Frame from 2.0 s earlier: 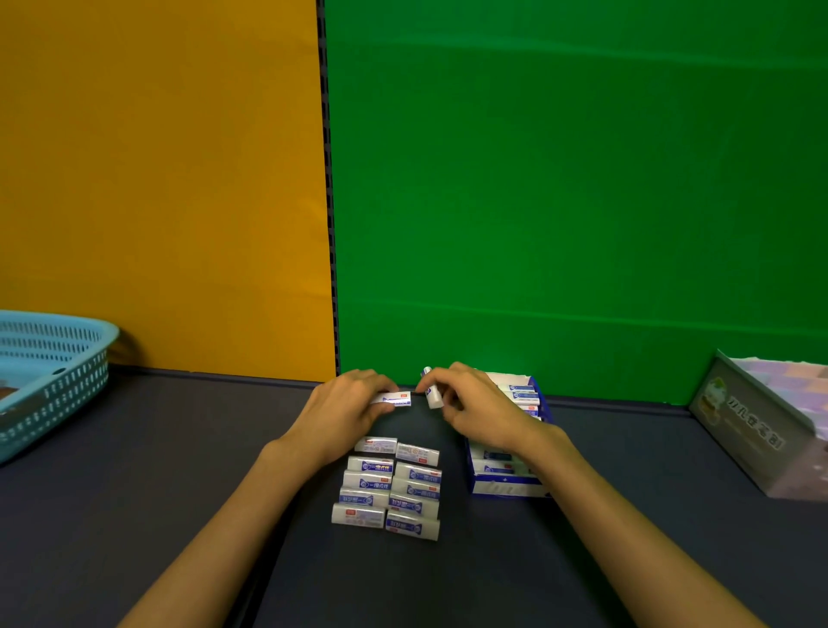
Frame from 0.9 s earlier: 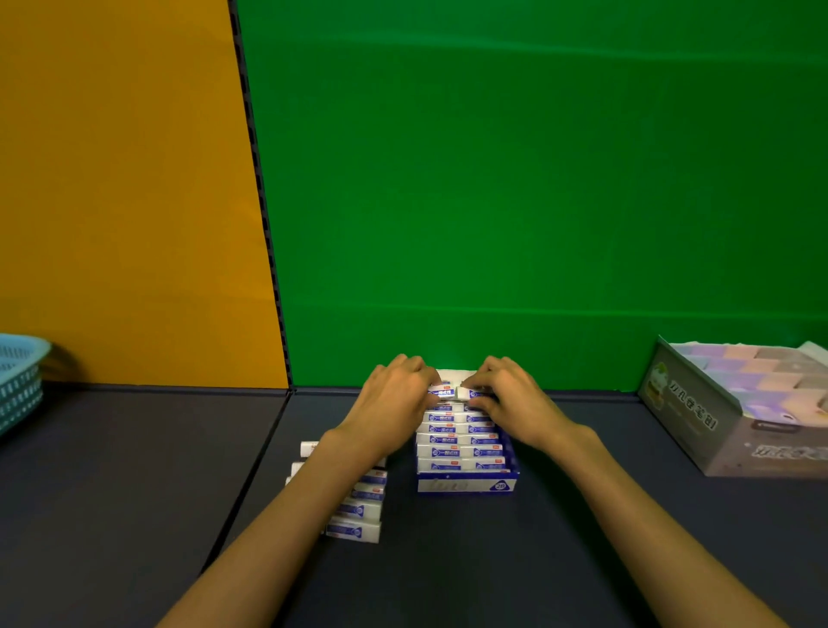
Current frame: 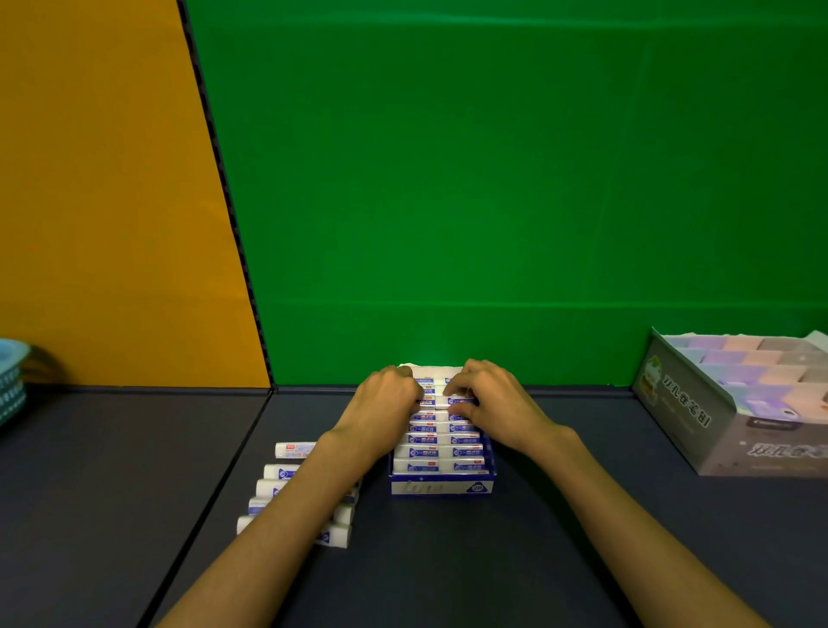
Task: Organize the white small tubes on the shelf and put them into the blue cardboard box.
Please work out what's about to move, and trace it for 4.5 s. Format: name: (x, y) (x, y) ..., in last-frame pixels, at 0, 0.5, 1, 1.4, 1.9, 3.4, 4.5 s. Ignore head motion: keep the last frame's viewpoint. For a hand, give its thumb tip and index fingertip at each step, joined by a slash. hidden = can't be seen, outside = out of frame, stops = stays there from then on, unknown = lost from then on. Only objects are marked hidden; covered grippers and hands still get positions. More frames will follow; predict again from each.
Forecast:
small white tube with blue label: (296, 449) (298, 449) (300, 449) (294, 439) (299, 438) (288, 426) (426, 409)
small white tube with blue label: (349, 460) (349, 460) (337, 455) (349, 441) (347, 440) (336, 432) (457, 409)
left hand: (414, 395)/(411, 401) (398, 392)/(396, 372) (302, 451)/(309, 430) (297, 438)/(298, 431) (307, 445)/(314, 429) (295, 425)/(299, 413) (423, 401)/(424, 386)
right hand: (448, 404)/(443, 386) (414, 398)/(413, 385) (329, 455)/(334, 435) (340, 446)/(340, 434) (337, 456)/(338, 435) (333, 440)/(332, 424) (456, 411)/(455, 399)

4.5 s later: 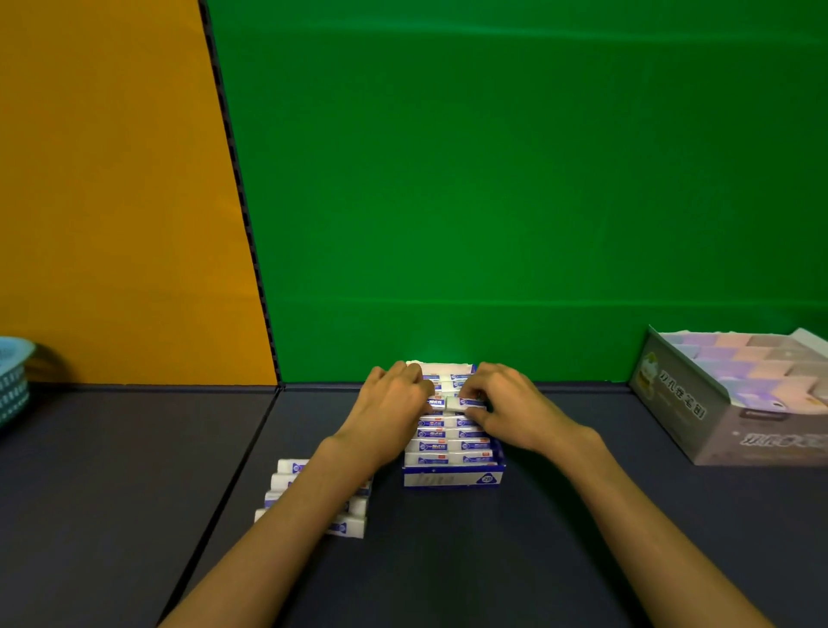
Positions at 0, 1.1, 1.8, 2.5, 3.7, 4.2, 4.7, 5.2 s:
small white tube with blue label: (435, 404) (433, 398) (430, 393) stops
small white tube with blue label: (464, 404) (459, 398) (459, 393) stops
small white tube with blue label: (294, 466) (294, 466) (294, 466) (308, 454) (382, 392) (430, 415) stops
small white tube with blue label: (350, 471) (350, 471) (350, 471) (353, 454) (433, 396) (463, 416) stops
left hand: (432, 396)/(432, 382) (430, 402)/(427, 395) (376, 401)/(380, 388) (304, 447)/(313, 443) (387, 397)/(393, 377) (429, 416)/(432, 398) stops
right hand: (464, 406)/(462, 394) (461, 410)/(456, 397) (404, 406)/(399, 402) (358, 440)/(348, 442) (428, 401)/(422, 387) (463, 417)/(456, 401) (459, 418)/(452, 400) (457, 420)/(451, 400)

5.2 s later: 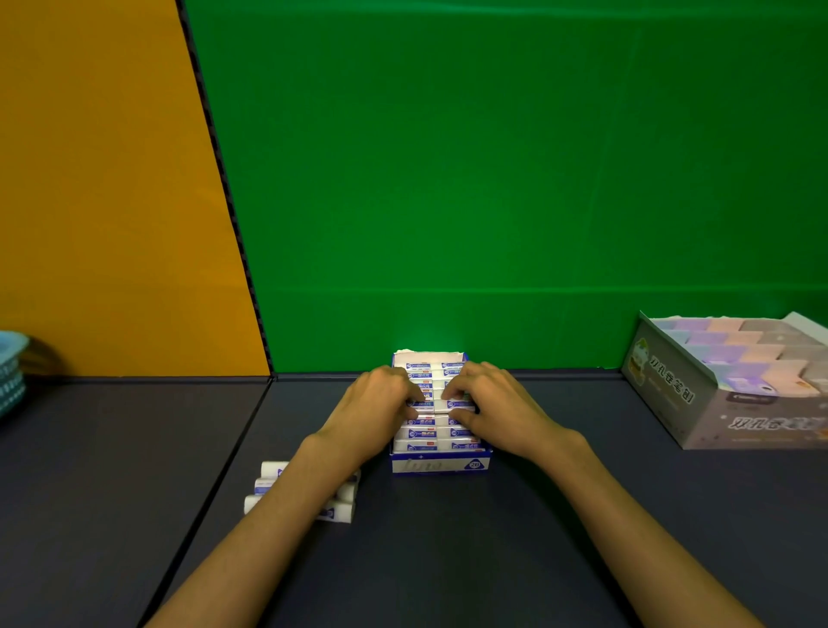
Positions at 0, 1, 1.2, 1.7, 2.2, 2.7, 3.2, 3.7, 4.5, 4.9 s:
small white tube with blue label: (422, 404) (419, 386) stops
small white tube with blue label: (452, 404) (448, 386) stops
small white tube with blue label: (274, 469) (287, 472) (288, 466) (291, 448) (331, 405) (415, 406) (422, 416) (421, 416) (422, 396) (422, 396)
small white tube with blue label: (354, 477) (342, 470) (347, 461) (350, 448) (396, 403) (456, 410) (454, 415) (453, 416) (447, 397) (447, 397)
small white tube with blue label: (344, 492) (344, 492) (344, 492) (344, 492) (344, 492) (344, 492) (344, 492) (344, 492) (344, 492) (343, 475)
left hand: (417, 406)/(424, 388) (292, 467)/(306, 447) (289, 462)/(297, 456) (298, 456)/(309, 433) (337, 409)/(345, 391) (420, 405)/(419, 384) (421, 414)/(424, 393) (416, 415)/(422, 396) (297, 466)/(305, 447) (282, 477)/(291, 471)
right hand: (446, 408)/(440, 388) (335, 462)/(331, 458) (338, 452)/(327, 453) (331, 459)/(329, 437) (387, 413)/(378, 398) (450, 417)/(444, 401) (452, 421)/(444, 401) (451, 422)/(445, 401) (335, 467)/(332, 445) (327, 470)/(318, 462)

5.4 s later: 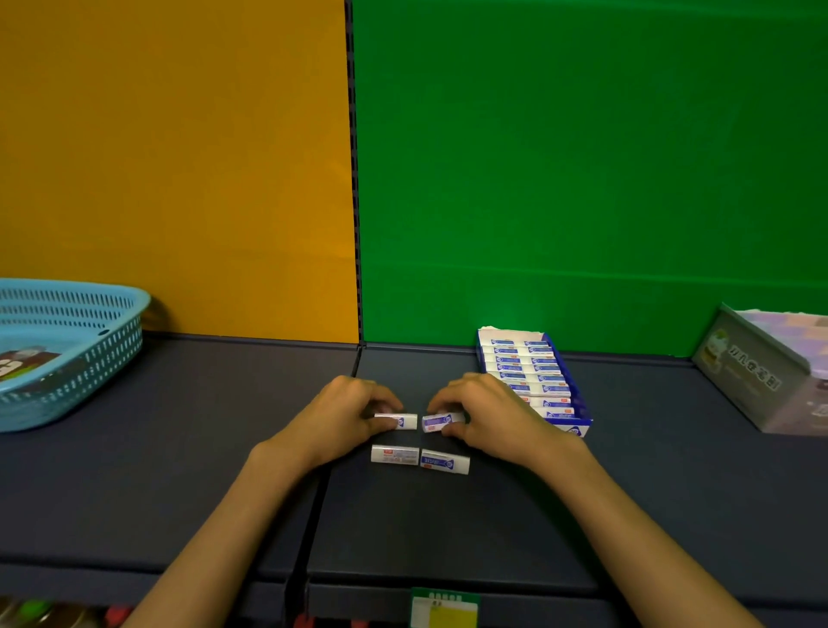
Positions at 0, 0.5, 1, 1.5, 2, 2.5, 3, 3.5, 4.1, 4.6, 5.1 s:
small white tube with blue label: (396, 421) (378, 406) (386, 404) (389, 389) (514, 381) (508, 396) (506, 396) (508, 378) stops
small white tube with blue label: (442, 421) (429, 405) (436, 407) (454, 380) (558, 387) (550, 400) (548, 397) (547, 379) stops
small white tube with blue label: (395, 456) (395, 456) (395, 456) (395, 456) (395, 456) (395, 456) (395, 456) (395, 456) (394, 429) (397, 412) (399, 392)
small white tube with blue label: (445, 462) (445, 462) (445, 462) (445, 462) (445, 462) (445, 462) (445, 462) (445, 462) (446, 432) (447, 430) (435, 427)
left hand: (397, 421)/(404, 407) (358, 402)/(394, 395) (388, 403)/(390, 391) (394, 393)/(402, 382) (528, 388)/(524, 363) (520, 399)/(520, 377) (524, 402)/(521, 373) (439, 441)/(432, 408) (394, 445)/(394, 424) (406, 423)/(408, 400) (412, 403)/(413, 381)
right hand: (438, 424)/(427, 407) (428, 414)/(421, 417) (433, 412)/(424, 395) (451, 389)/(438, 376) (555, 392)/(547, 377) (550, 402)/(535, 384) (544, 402)/(537, 382) (451, 430)/(448, 416) (440, 442)/(443, 426) (449, 419)/(426, 422) (434, 433)/(422, 411)

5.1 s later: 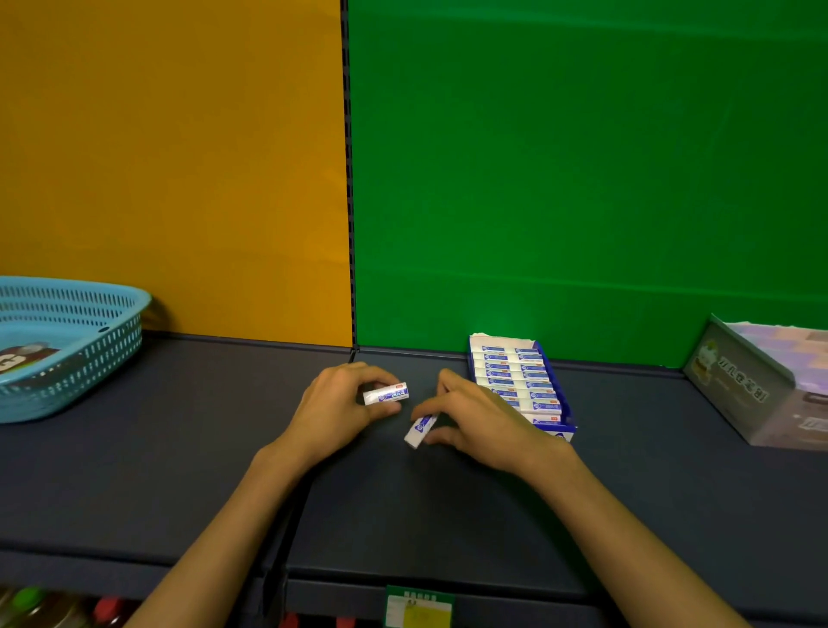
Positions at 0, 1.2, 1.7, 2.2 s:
small white tube with blue label: (386, 394) (511, 412) stops
small white tube with blue label: (420, 430) (535, 414) (536, 415) (543, 414)
left hand: (398, 405)/(400, 384) (506, 417)/(513, 397) (503, 415)/(508, 396) (518, 411)/(511, 389)
right hand: (419, 436)/(408, 414) (544, 419)/(534, 406) (537, 422)/(534, 406) (542, 411)/(534, 401)

